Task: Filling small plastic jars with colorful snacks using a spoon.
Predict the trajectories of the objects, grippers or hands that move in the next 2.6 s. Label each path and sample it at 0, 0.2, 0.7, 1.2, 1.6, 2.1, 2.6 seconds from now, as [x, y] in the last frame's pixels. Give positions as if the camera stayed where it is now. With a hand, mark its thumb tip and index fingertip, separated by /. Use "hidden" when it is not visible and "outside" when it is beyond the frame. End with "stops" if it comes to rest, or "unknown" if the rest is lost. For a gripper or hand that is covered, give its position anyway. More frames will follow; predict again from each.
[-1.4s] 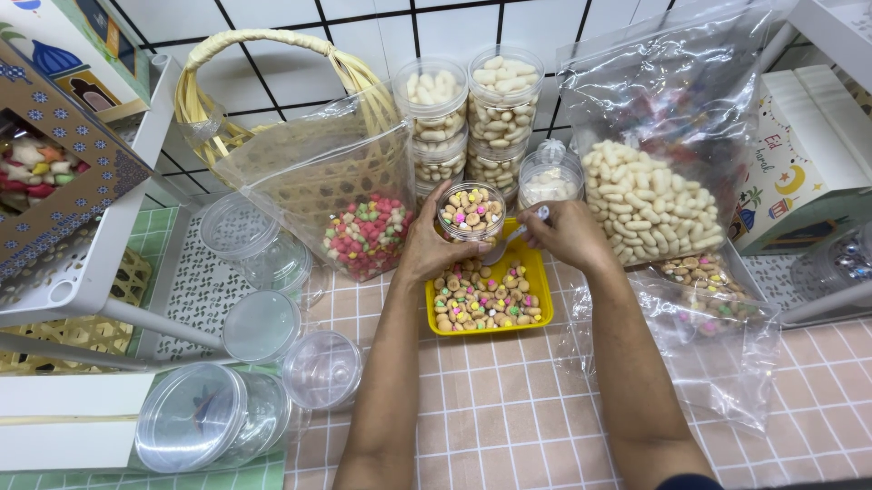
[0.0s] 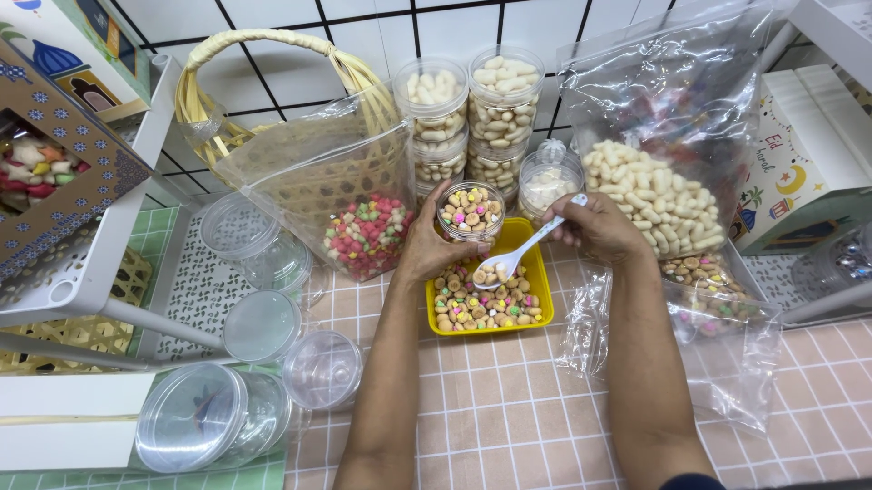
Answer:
white plastic spoon: [530, 242] [534, 219] [534, 179] [536, 186] [539, 180] [543, 185] [521, 190]
right hand: [553, 205]/[547, 215] [572, 186]/[561, 193] [577, 171]/[563, 170] [583, 169]/[566, 173] [586, 168]/[569, 171] [583, 175]/[564, 180] [560, 184]/[540, 186]

